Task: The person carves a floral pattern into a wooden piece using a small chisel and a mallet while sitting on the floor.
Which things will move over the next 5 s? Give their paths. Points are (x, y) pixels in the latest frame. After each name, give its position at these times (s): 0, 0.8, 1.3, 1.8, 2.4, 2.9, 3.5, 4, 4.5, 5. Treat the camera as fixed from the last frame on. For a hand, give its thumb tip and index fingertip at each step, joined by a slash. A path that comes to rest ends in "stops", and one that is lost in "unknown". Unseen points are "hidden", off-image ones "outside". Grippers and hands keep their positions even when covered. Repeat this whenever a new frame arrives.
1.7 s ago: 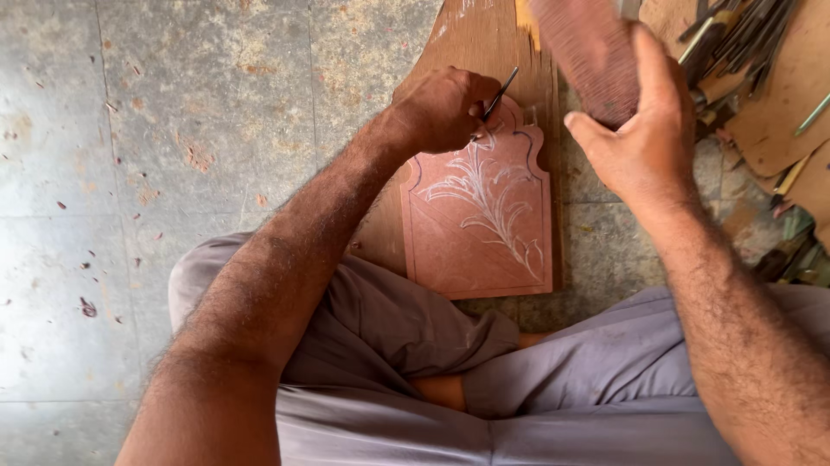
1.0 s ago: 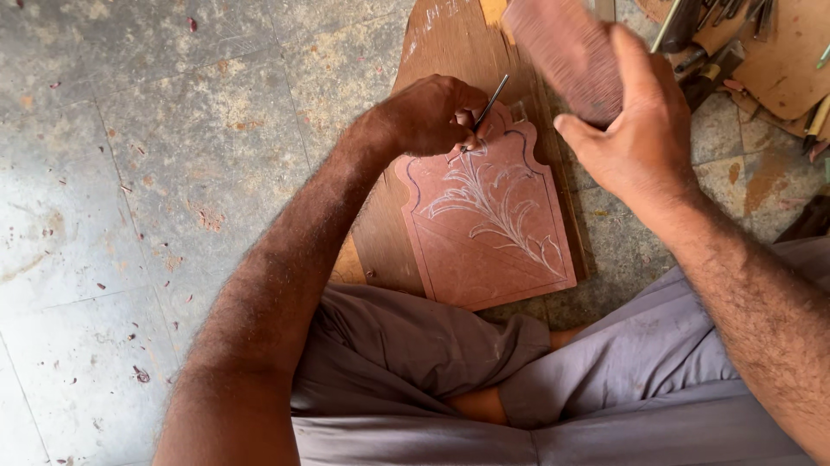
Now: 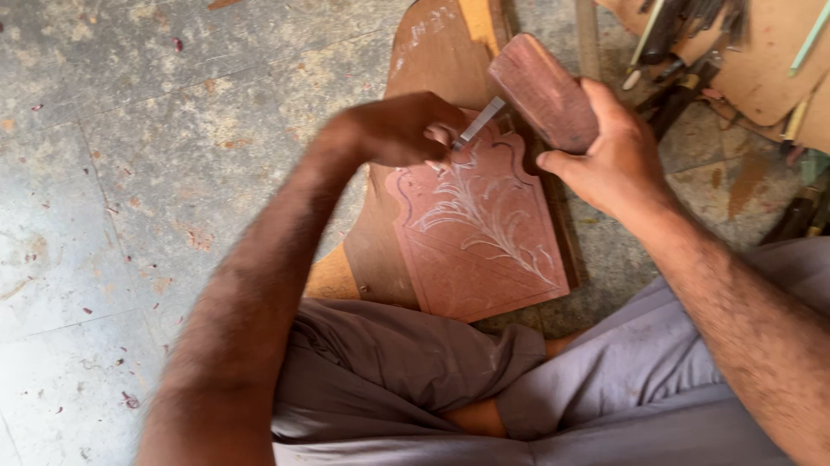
small metal chisel: (469, 132) (438, 162) (461, 151) (478, 154) (480, 157) (480, 161) (481, 163) hidden hidden hidden
wooden mallet: (568, 119) (583, 118) (569, 131) (561, 133) (569, 136) (567, 140) (567, 141) (587, 131) (607, 134) (612, 115)
left hand: (464, 163)/(474, 136) (435, 181)/(443, 170) (456, 162)/(472, 155) (470, 163)/(484, 168) (470, 165)/(476, 175) (474, 171)/(484, 172) (471, 172)/(481, 173) (447, 193)/(456, 190) (454, 233)/(456, 220) (457, 201)/(470, 200)
right hand: (544, 162)/(577, 86) (549, 158)/(597, 74) (539, 162)/(569, 100) (545, 169)/(558, 101) (549, 169)/(568, 99) (553, 177)/(572, 113) (554, 180)/(577, 120) (568, 173)/(590, 122) (591, 183)/(607, 119) (596, 148)/(593, 67)

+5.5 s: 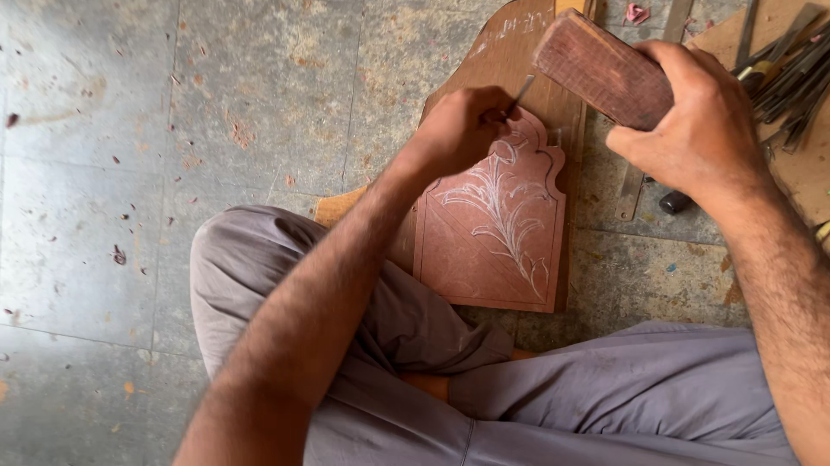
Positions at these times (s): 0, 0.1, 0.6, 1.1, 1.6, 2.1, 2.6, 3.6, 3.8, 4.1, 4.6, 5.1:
small metal chisel: (511, 107) (523, 107) (524, 127) (523, 127) (521, 126) (521, 127) (488, 165) (466, 100) (473, 98) (483, 100) (479, 104) (474, 107)
wooden mallet: (641, 100) (647, 100) (654, 114) (610, 130) (608, 125) (592, 137) (614, 122) (616, 47) (608, 45) (599, 40) (584, 43) (571, 34)
left hand: (506, 115)/(512, 110) (509, 105)/(520, 112) (515, 123)/(526, 134) (508, 126)/(522, 138) (509, 126)/(517, 142) (505, 129)/(512, 140) (466, 174)/(482, 174) (472, 111)/(470, 98) (477, 108)/(477, 94) (485, 109)/(486, 97) (484, 109)/(483, 101) (482, 113)/(482, 109)
right hand: (623, 126)/(643, 57) (627, 132)/(649, 62) (617, 139)/(654, 93) (586, 159)/(630, 105) (580, 156)/(627, 102) (568, 163)/(601, 117) (580, 148)/(615, 117) (604, 78)/outside (605, 74)/outside (590, 68)/outside (584, 72)/(553, 12) (577, 62)/outside

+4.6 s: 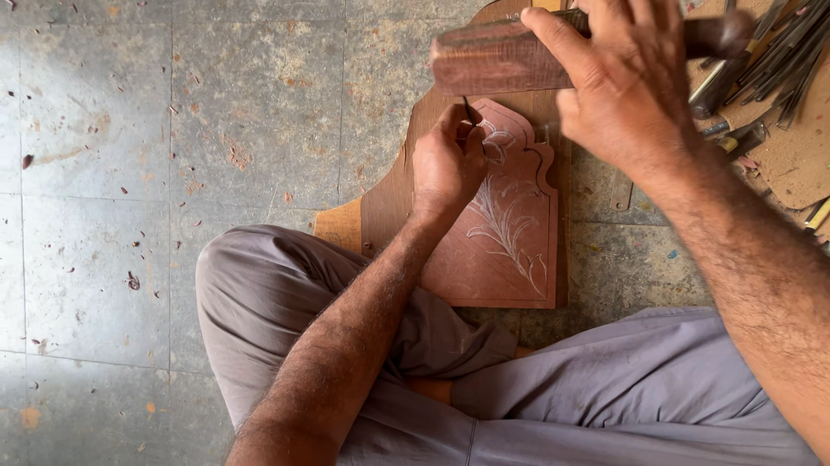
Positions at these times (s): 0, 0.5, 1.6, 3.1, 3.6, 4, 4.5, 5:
small metal chisel: (472, 123) (468, 126) (467, 133) (467, 139) (469, 138) (468, 134) (473, 134) (479, 135)
wooden mallet: (577, 52) (562, 44) (551, 51) (552, 43) (555, 46) (541, 43) (545, 42) (562, 50)
left hand: (478, 128)/(477, 119) (476, 132)/(476, 128) (475, 135)/(471, 135) (477, 138)/(472, 139) (477, 140)/(475, 139) (481, 138)/(478, 137) (483, 140)/(481, 139) (489, 143)/(485, 138)
right hand: (580, 82)/(539, 23) (571, 72)/(531, 0) (544, 61)/(502, 31) (530, 58)/(504, 31) (552, 51)/(514, 33) (558, 74)/(530, 4) (560, 79)/(534, 2) (567, 76)/(535, 18)

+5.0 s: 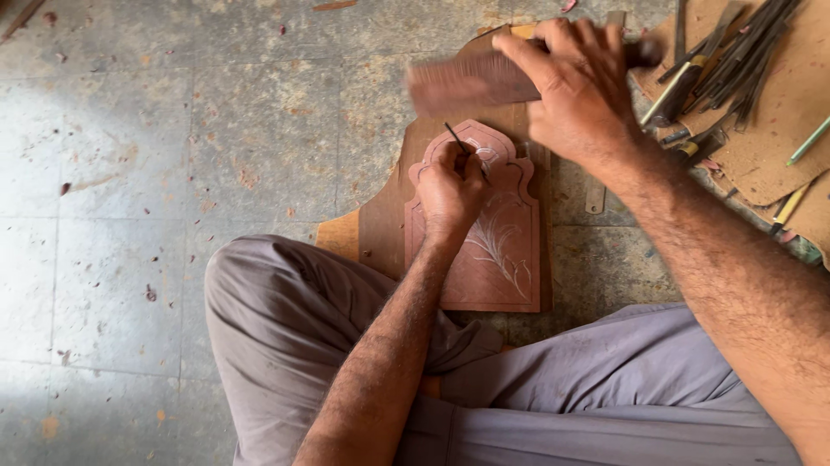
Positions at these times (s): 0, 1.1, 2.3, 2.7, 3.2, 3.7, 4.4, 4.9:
small metal chisel: (464, 150) (417, 122) (463, 129) (456, 134) (442, 129) (456, 133) (453, 139) (451, 141)
wooden mallet: (529, 71) (653, 61) (553, 65) (546, 73) (547, 63) (546, 56) (531, 66) (526, 66)
left hand: (474, 157)/(471, 153) (420, 127)/(422, 123) (464, 137)/(464, 135) (462, 141)/(465, 137) (451, 135)/(451, 129) (461, 142)/(462, 138) (459, 145)/(461, 142) (460, 147)/(462, 146)
right hand: (537, 94)/(502, 45) (610, 90)/(645, 35) (528, 103)/(539, 17) (525, 89)/(515, 42) (518, 99)/(521, 28) (519, 94)/(526, 15) (520, 76)/(495, 49) (523, 74)/(490, 45)

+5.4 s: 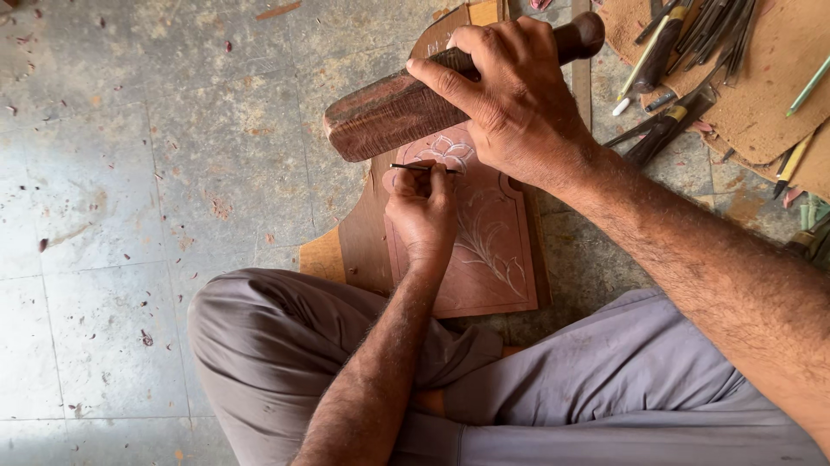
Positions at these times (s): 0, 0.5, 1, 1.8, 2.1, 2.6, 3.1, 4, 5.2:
small metal chisel: (425, 168) (421, 166) (431, 161) (431, 158) (438, 161) (320, 127) (367, 117) (444, 100) (474, 134)
wooden mallet: (456, 87) (453, 89) (474, 77) (479, 81) (500, 77) (632, 20) (661, 64) (666, 58) (563, 122)
left hand: (441, 166)/(440, 166) (435, 163)/(435, 165) (440, 162)/(442, 165) (449, 165)/(450, 164) (448, 171)/(449, 167) (332, 132)/(340, 131) (474, 212)/(471, 204) (438, 116)/(448, 116) (467, 140)/(476, 142)
right hand: (474, 92)/(423, 72) (449, 104)/(405, 84) (475, 75)/(429, 70) (480, 94)/(438, 56) (500, 96)/(467, 51) (615, 68)/outside (623, 112)/(669, 16) (611, 89)/(635, 40) (530, 149)/(560, 112)

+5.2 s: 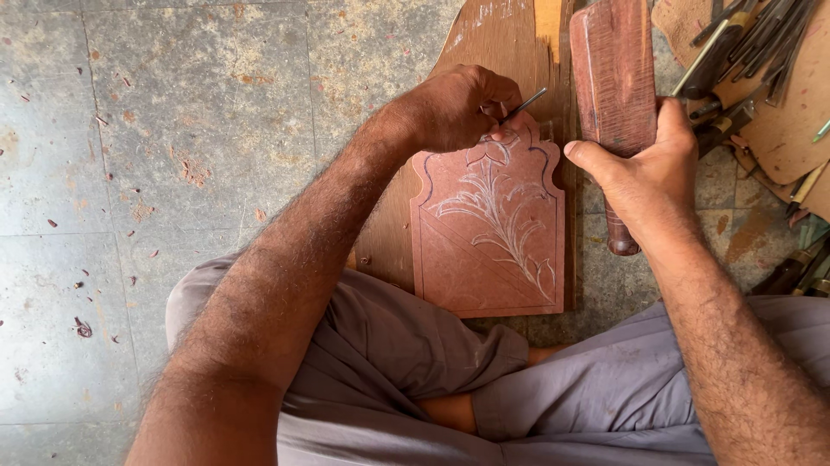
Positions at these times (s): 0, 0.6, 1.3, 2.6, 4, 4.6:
small metal chisel: (510, 115) (509, 124) (501, 116) (490, 97) (469, 97) (455, 105)
wooden mallet: (621, 123) (622, 118) (594, 117) (618, 71) (601, 39) (587, 46)
left hand: (499, 122)/(510, 126) (494, 131)/(504, 137) (493, 126)/(491, 135) (477, 121)/(482, 120) (467, 124)/(469, 116) (471, 135)/(459, 121)
right hand: (577, 147)/(618, 110) (573, 140)/(626, 91) (569, 145)/(624, 66) (570, 110)/(642, 18) (557, 83)/outside (575, 77)/outside

